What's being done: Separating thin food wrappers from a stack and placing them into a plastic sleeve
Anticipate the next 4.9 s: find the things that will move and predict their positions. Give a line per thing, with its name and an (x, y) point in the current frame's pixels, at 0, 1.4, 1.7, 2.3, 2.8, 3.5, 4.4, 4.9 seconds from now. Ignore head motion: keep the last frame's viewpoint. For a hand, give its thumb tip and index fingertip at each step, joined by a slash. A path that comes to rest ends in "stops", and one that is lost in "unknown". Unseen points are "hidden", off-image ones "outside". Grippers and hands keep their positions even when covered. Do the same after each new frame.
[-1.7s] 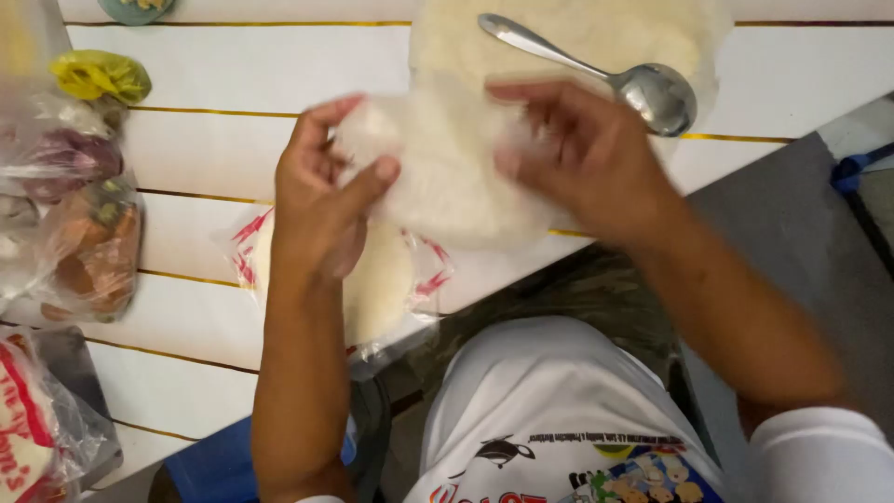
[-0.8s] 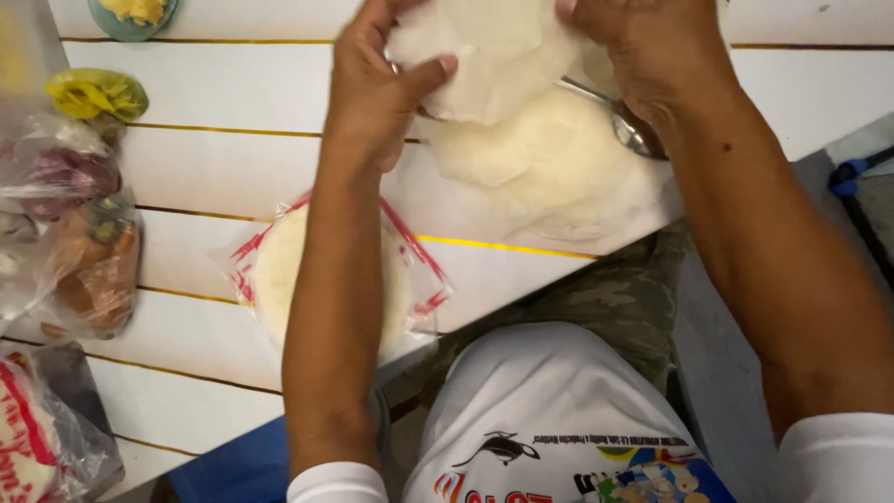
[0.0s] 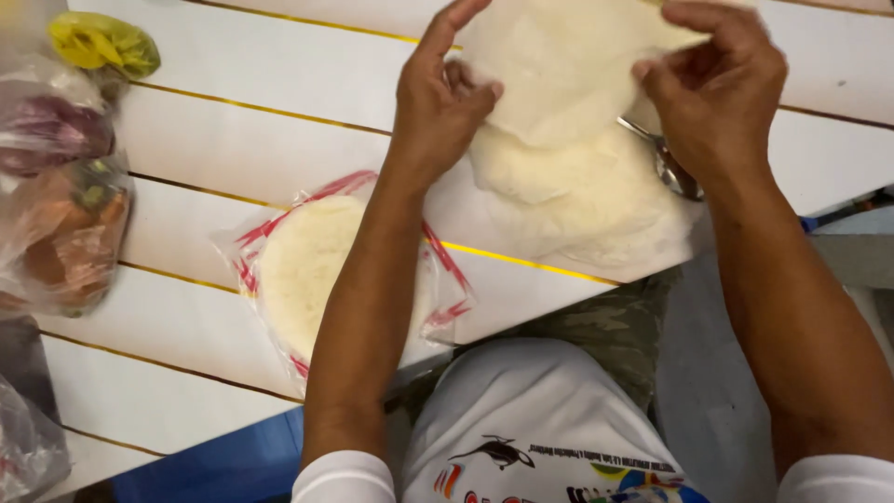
thin round translucent wrapper: (559, 63) (547, 99) (551, 94) (555, 94) (558, 92) (539, 85) (553, 96) (552, 99)
silver metal spoon: (645, 137) (624, 118) (630, 118) (647, 106) (713, 65) (591, 104) (607, 95) (595, 107)
left hand: (495, 92)/(487, 5) (453, 93)/(463, 70) (481, 93)/(470, 45) (475, 102)/(465, 40) (475, 104)/(461, 46) (461, 94)/(451, 40) (481, 102)/(470, 72) (483, 104)/(468, 77)
right hand: (636, 63)/(657, 23) (631, 127)/(641, 90) (631, 129)/(641, 113) (653, 116)/(659, 101) (716, 79)/(716, 57) (603, 113)/(592, 95) (617, 109)/(611, 88) (601, 120)/(599, 105)

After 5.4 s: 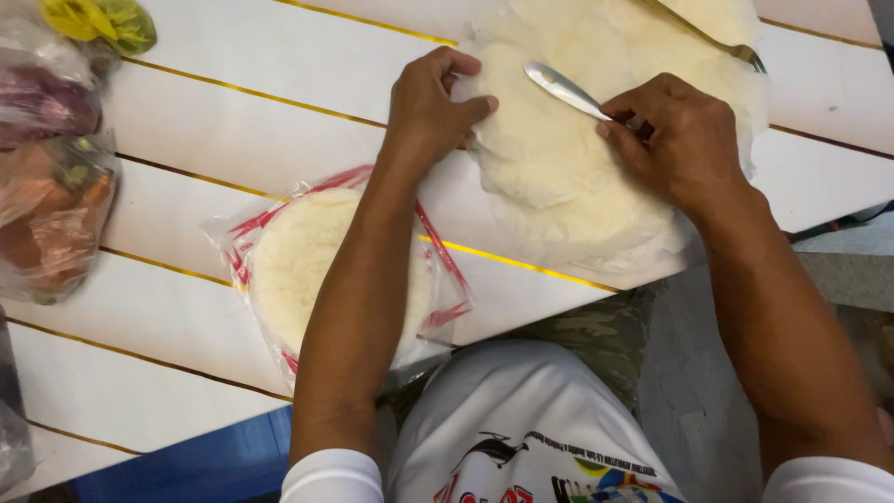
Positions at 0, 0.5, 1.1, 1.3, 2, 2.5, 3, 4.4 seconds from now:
thin round translucent wrapper: (559, 103) (551, 148) stops
left hand: (492, 102)/(478, 77) (485, 97)/(462, 68) (474, 118)/(463, 94) (470, 142)/(464, 105) (341, 303)/(314, 253) (374, 370)/(340, 332) (374, 357)/(352, 330) (326, 381)/(299, 355)
right hand: (607, 125)/(606, 110) (610, 129)/(606, 118) (608, 132)/(605, 119) (607, 130)/(604, 121) (610, 127)/(613, 114) (424, 307)/(415, 284) (408, 346)/(404, 316) (348, 363)/(356, 341)

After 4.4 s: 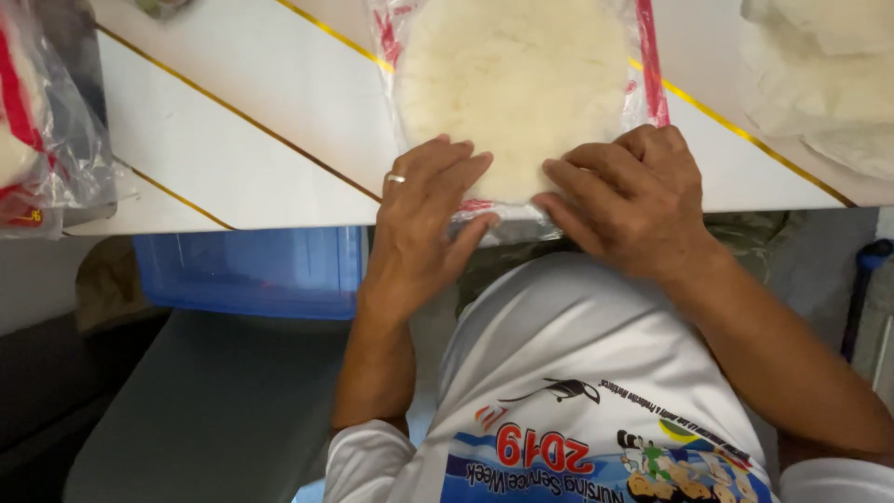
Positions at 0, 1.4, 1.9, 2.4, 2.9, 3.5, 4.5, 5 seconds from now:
left hand: (494, 206)/(485, 159) (506, 170)/(512, 165) (533, 198)/(528, 193) (554, 174)/(549, 155) (576, 171)/(571, 130) (547, 103)/(567, 71) (524, 145)/(541, 82) (522, 122)/(530, 64)
right hand: (531, 191)/(553, 166) (595, 178)/(611, 144) (574, 165)/(619, 126) (590, 163)/(620, 132) (581, 161)/(620, 131) (595, 171)/(647, 125) (594, 137)/(564, 151) (590, 149)/(574, 156)

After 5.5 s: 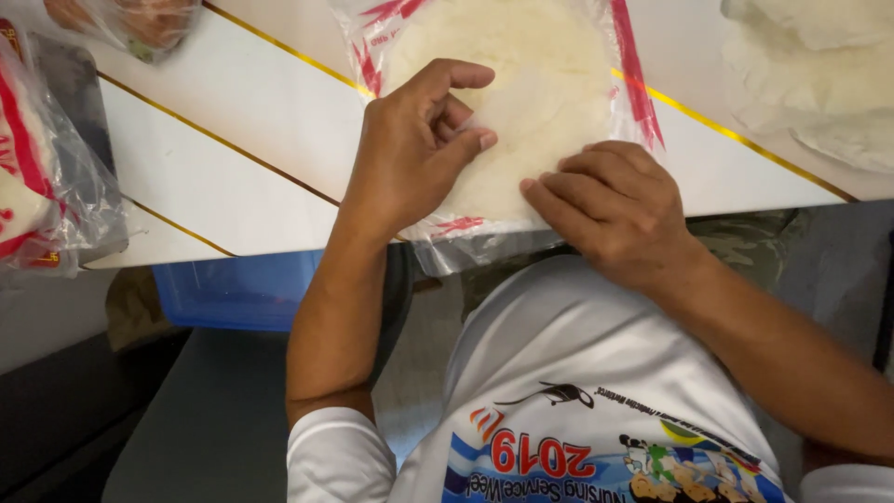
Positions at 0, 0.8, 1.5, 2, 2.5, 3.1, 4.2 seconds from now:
left hand: (487, 136)/(487, 83) (478, 118)/(481, 71) (472, 158)/(470, 92) (466, 144)/(466, 87) (451, 168)/(465, 93) (453, 149)/(474, 97) (498, 113)/(484, 134)
right hand: (544, 187)/(528, 184) (546, 190)/(531, 183) (522, 199)/(501, 189) (518, 196)/(501, 190) (486, 190)/(462, 179) (492, 189)/(468, 179) (511, 226)/(520, 175)

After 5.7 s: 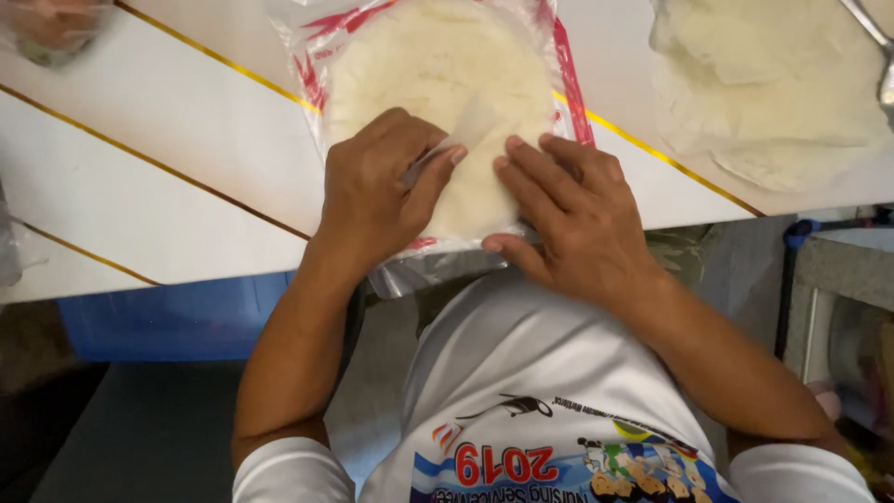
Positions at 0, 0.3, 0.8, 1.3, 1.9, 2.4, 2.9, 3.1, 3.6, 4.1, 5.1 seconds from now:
thin round translucent wrapper: (444, 87) (447, 74) (453, 60) (451, 65) (453, 81) stops
left hand: (454, 143)/(440, 163) (460, 142)/(452, 155) (459, 142)/(448, 148) (450, 124)/(439, 138) (453, 128)/(441, 133) (437, 143)/(423, 149) (445, 136)/(420, 137) (447, 135)/(421, 133) (449, 137)/(425, 141) (447, 125)/(413, 135) (449, 119)/(416, 121)
right hand: (481, 240)/(500, 163) (485, 213)/(506, 154) (483, 194)/(501, 129) (478, 207)/(496, 141) (440, 244)/(448, 181) (412, 264)/(412, 204) stops

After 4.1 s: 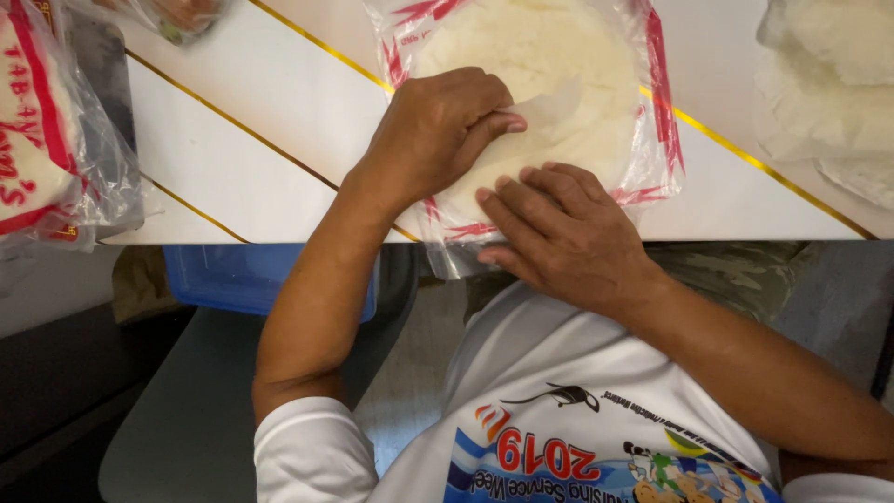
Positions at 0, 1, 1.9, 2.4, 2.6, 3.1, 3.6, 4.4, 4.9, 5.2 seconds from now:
thin round translucent wrapper: (528, 75) (528, 72) (530, 68) (532, 62) (531, 61) (534, 63) (536, 66) (535, 62) (544, 57) (549, 55)
left hand: (521, 115)/(487, 123) (523, 109)/(490, 109) (535, 127)/(499, 103) (534, 105)/(492, 111) (535, 100)/(492, 108) (534, 99)/(489, 102) (540, 116)/(496, 115) (537, 99)/(493, 99) (557, 120)/(514, 91) (554, 92)/(526, 94)
right hand: (476, 255)/(483, 194) (474, 253)/(481, 193) (497, 245)/(506, 174) (500, 241)/(509, 170) (499, 241)/(508, 171) (497, 243)/(506, 173) (483, 242)/(489, 168) (484, 239)/(490, 170) (535, 219)/(558, 155) (537, 217)/(560, 157)

